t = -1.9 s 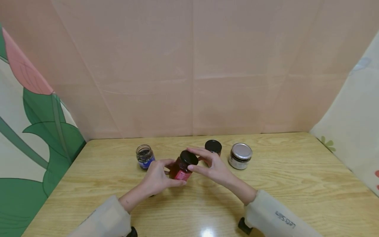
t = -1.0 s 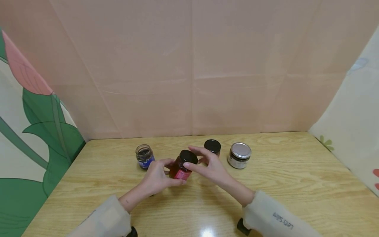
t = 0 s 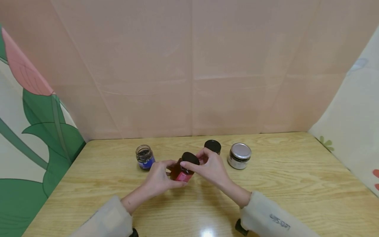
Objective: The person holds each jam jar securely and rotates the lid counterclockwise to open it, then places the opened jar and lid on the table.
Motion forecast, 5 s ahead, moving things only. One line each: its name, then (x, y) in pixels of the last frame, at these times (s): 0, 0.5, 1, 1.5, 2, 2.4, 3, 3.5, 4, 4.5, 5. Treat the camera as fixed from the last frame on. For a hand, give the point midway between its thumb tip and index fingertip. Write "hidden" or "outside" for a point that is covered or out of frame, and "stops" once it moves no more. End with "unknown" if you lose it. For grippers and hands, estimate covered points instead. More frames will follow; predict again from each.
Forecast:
jam jar with pink label: (184, 171) (184, 168) (183, 167) (179, 162) (177, 159) (175, 157) stops
black lid with white inside: (190, 159) (190, 155) (191, 154) (194, 154) (195, 157) (195, 160) (195, 163) (196, 166) (191, 172) (185, 179) (182, 180)
left hand: (191, 175) (192, 174) (191, 173) (187, 168) (184, 164) (183, 163) stops
right hand: (196, 162) (196, 156) (197, 154) (200, 156) (203, 158) (204, 160) (203, 162) (205, 161) (201, 167) (195, 174) (192, 175)

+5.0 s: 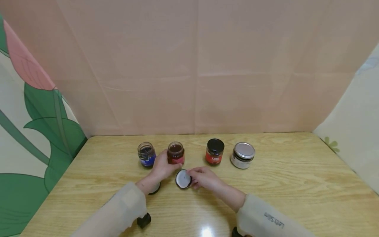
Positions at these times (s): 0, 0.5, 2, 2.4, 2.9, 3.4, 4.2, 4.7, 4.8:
left hand: (184, 160) (182, 158) (180, 153) (185, 151) (195, 150) (206, 149) (215, 152) stops
right hand: (194, 174) (193, 175) (199, 172) (203, 169) (213, 167) (225, 162) (235, 157) (238, 154) (238, 154)

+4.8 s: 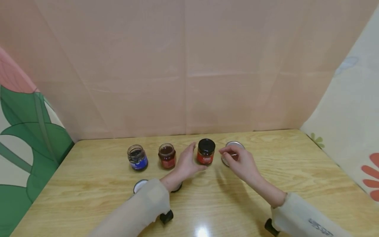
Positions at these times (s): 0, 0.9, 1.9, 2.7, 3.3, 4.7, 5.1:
jam jar with red label: (205, 153) (206, 153) (205, 150) (205, 153) (203, 160) (201, 166) (200, 164)
black lid with white inside: (207, 145) (207, 145) (206, 140) (209, 139) (208, 146) (210, 153) (210, 150)
left hand: (208, 155) (214, 156) (214, 155) (212, 158) (209, 164) (207, 169) (206, 167)
right hand: (229, 153) (228, 153) (232, 151) (229, 145) (216, 149) (215, 154) (213, 153)

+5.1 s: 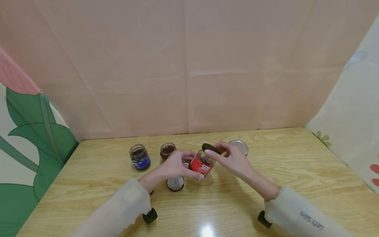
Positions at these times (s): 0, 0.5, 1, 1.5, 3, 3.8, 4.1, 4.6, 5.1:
black lid with white inside: (211, 149) (212, 153) (212, 153) (213, 157) (213, 159) (213, 157) (213, 157) (214, 156) (218, 155)
right hand: (215, 152) (218, 155) (220, 158) (217, 159) (224, 160) (219, 163) (219, 161) (220, 157) (224, 157)

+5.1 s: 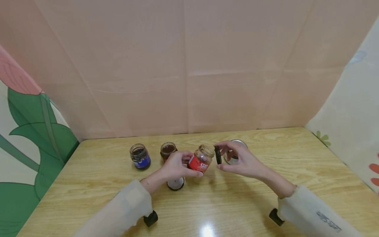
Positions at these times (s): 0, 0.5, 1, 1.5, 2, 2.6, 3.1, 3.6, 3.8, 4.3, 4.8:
jam jar with red label: (201, 161) (199, 157) (199, 155) (200, 156) (201, 155) stops
black lid with white inside: (218, 155) (220, 160) (220, 164) (220, 171) (215, 176) (209, 180) (205, 181) (203, 180) (203, 180) (201, 179) (204, 183)
left hand: (205, 165) (206, 163) (207, 161) (207, 162) (207, 161) stops
right hand: (223, 156) (225, 161) (224, 166) (224, 173) (221, 178) (215, 182) (212, 183) (211, 183) stops

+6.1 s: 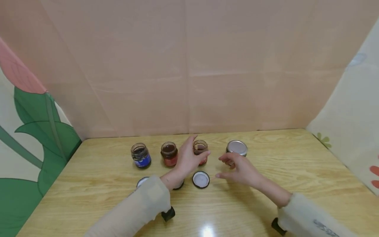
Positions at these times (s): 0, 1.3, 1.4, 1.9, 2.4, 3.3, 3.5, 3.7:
left hand: (211, 142) (240, 145) (241, 146) (241, 151) (240, 154) (241, 158) (240, 155) (240, 154)
right hand: (225, 168) (255, 160) (256, 159) (259, 157) (261, 158) (260, 159) (259, 157) (258, 150)

